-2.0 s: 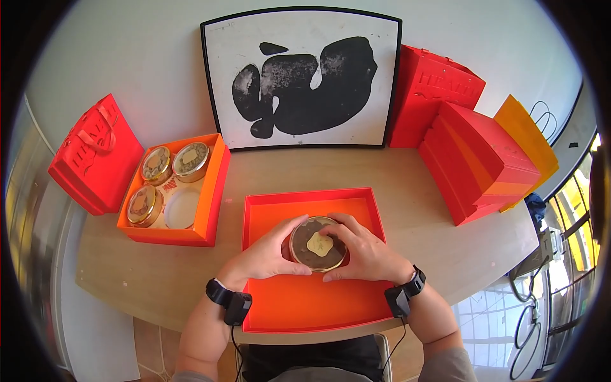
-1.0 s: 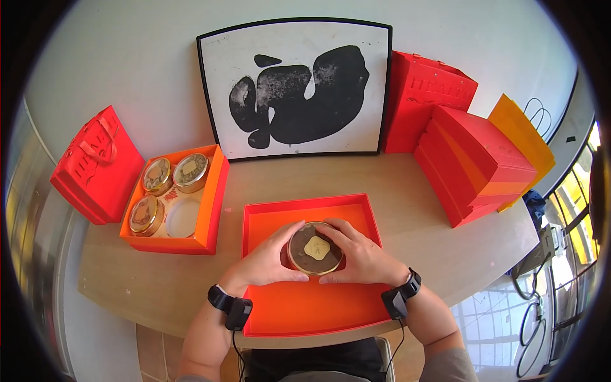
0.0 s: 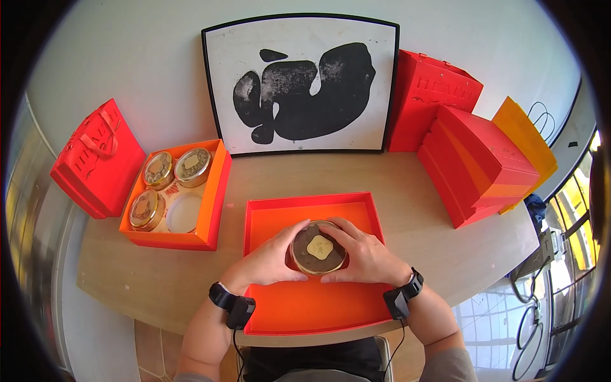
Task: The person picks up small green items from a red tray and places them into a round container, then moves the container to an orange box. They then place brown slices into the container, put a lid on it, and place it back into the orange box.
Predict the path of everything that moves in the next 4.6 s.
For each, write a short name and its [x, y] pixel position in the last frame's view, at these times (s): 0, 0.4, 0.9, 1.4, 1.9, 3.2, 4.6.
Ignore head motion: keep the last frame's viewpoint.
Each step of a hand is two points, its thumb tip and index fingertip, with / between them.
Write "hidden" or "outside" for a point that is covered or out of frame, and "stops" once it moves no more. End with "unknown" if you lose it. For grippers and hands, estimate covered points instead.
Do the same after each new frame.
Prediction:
round container with gold-rimmed lid: [319, 248] [320, 248] [319, 250] [319, 249] [321, 249] [169, 186] [181, 205]
right hand: [325, 280]/[324, 227] [325, 278]/[325, 224] [325, 284]/[322, 229] [325, 285]/[323, 229] [327, 275]/[330, 223] [346, 228]/[357, 196] [341, 234]/[348, 204]

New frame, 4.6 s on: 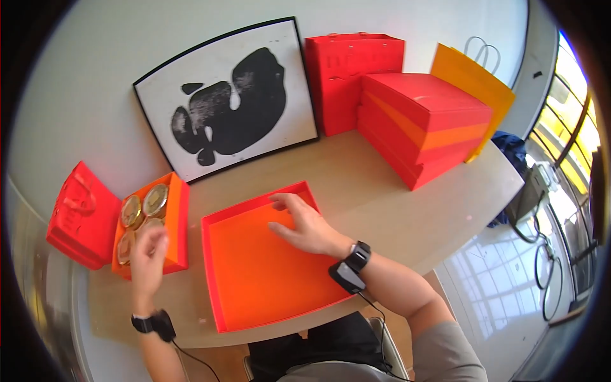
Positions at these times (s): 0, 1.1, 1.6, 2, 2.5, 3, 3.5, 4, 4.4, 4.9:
small clear plastic piece: hidden hidden hidden hidden hidden hidden [477, 176] [413, 215] [413, 230] [483, 253]
left hand: [166, 242]/[167, 234] [239, 296]/[244, 298] [334, 303]/[336, 298] [294, 277]/[295, 275] [286, 264]/[287, 261] [285, 271]/[283, 268] [362, 233]/[361, 231] [412, 221]/[415, 209] [412, 235]/[415, 215] [363, 288]/[385, 261]
right hand: [273, 226]/[276, 197] [395, 247]/[388, 235] [479, 210]/[477, 205] [484, 150]/[483, 149] [480, 149]/[479, 145] [479, 142]/[479, 137] [482, 181]/[479, 182] [419, 219]/[416, 212] [415, 239]/[417, 225] [488, 256]/[488, 254]

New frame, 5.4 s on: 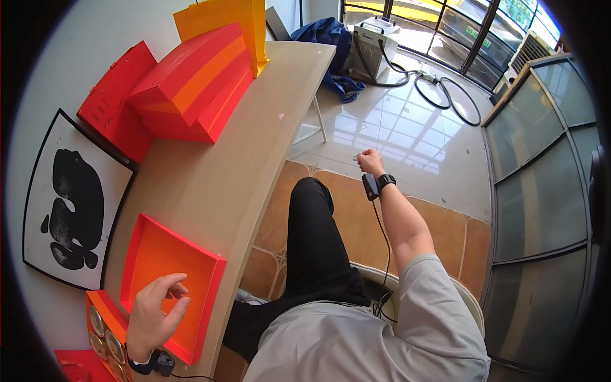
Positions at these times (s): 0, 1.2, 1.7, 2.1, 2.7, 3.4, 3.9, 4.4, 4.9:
cream chair with wooden legs: [384, 282] hidden hidden hidden [384, 273] [348, 342] [324, 376] [366, 271] [387, 180]

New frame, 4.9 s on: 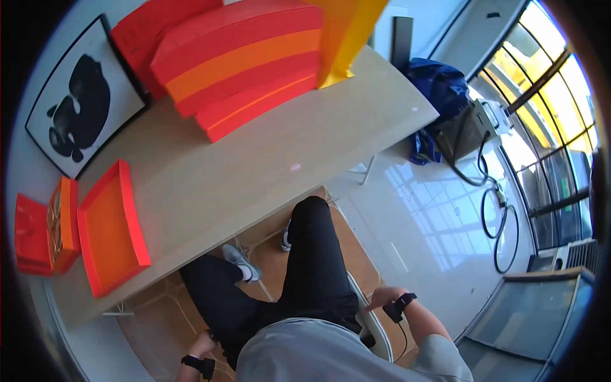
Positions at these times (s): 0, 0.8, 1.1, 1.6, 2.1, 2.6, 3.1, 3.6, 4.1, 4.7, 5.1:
small clear plastic piece: hidden [391, 190] [380, 192] [367, 194] [365, 191] [363, 188] [363, 186] [364, 186] [363, 185] [371, 193] [371, 195]
left hand: [221, 341]/[220, 334] [328, 249]/[325, 246] [349, 217]/[347, 217] [368, 163]/[365, 164] [379, 148]/[374, 143] [377, 142]/[374, 141] stops
right hand: [366, 309]/[379, 305] [395, 187]/[392, 182] [389, 194]/[391, 191] [368, 193]/[369, 194] [367, 193]/[368, 193] [365, 188]/[365, 189] [365, 186]/[364, 185] [371, 196]/[370, 194] [366, 186]/[365, 186] [374, 194]/[373, 195] [372, 195]/[373, 196]

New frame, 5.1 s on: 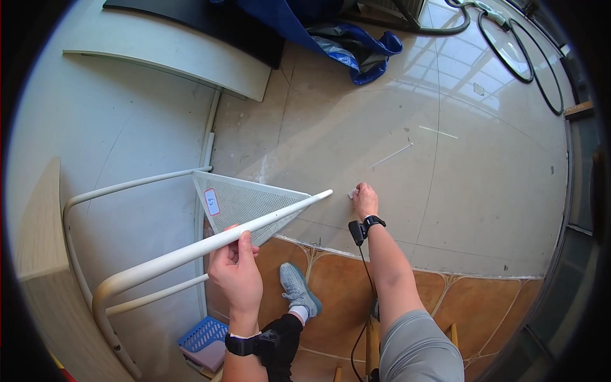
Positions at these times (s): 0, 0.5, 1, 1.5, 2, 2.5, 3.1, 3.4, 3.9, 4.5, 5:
small clear plastic piece: [352, 194] [350, 195] [347, 197] [348, 198] [335, 197] [336, 193] [334, 191] [332, 191] [330, 193] [330, 193] hidden
right hand: [354, 192]/[357, 191] [351, 197]/[351, 194] [347, 205]/[348, 205] [351, 198]/[352, 198] [335, 196]/[335, 195] [337, 195]/[339, 198] [336, 191]/[335, 187] [335, 191]/[333, 186] [357, 185]/[358, 180] [379, 195]/[375, 189] unknown

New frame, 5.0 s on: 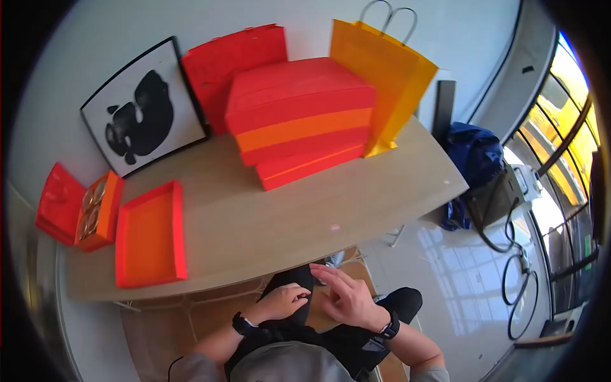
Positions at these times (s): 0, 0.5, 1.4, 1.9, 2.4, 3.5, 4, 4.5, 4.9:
cream chair with wooden legs: hidden hidden [378, 367] hidden hidden [309, 364] [306, 369] [319, 358] [325, 368]
left hand: [306, 301]/[308, 293] [212, 340]/[212, 335] outside/[240, 379] [242, 380]/[243, 376] [194, 351]/[200, 351] [185, 350]/[186, 346] [178, 364]/[174, 356] [175, 366]/[173, 360] [178, 362]/[178, 359]
right hand: [324, 296]/[315, 272] [216, 310]/[202, 277] [366, 355]/[375, 342] [379, 362]/[387, 349] [340, 352]/[345, 342] [299, 343]/[305, 326] [287, 346]/[293, 339] outside/[313, 380] outside

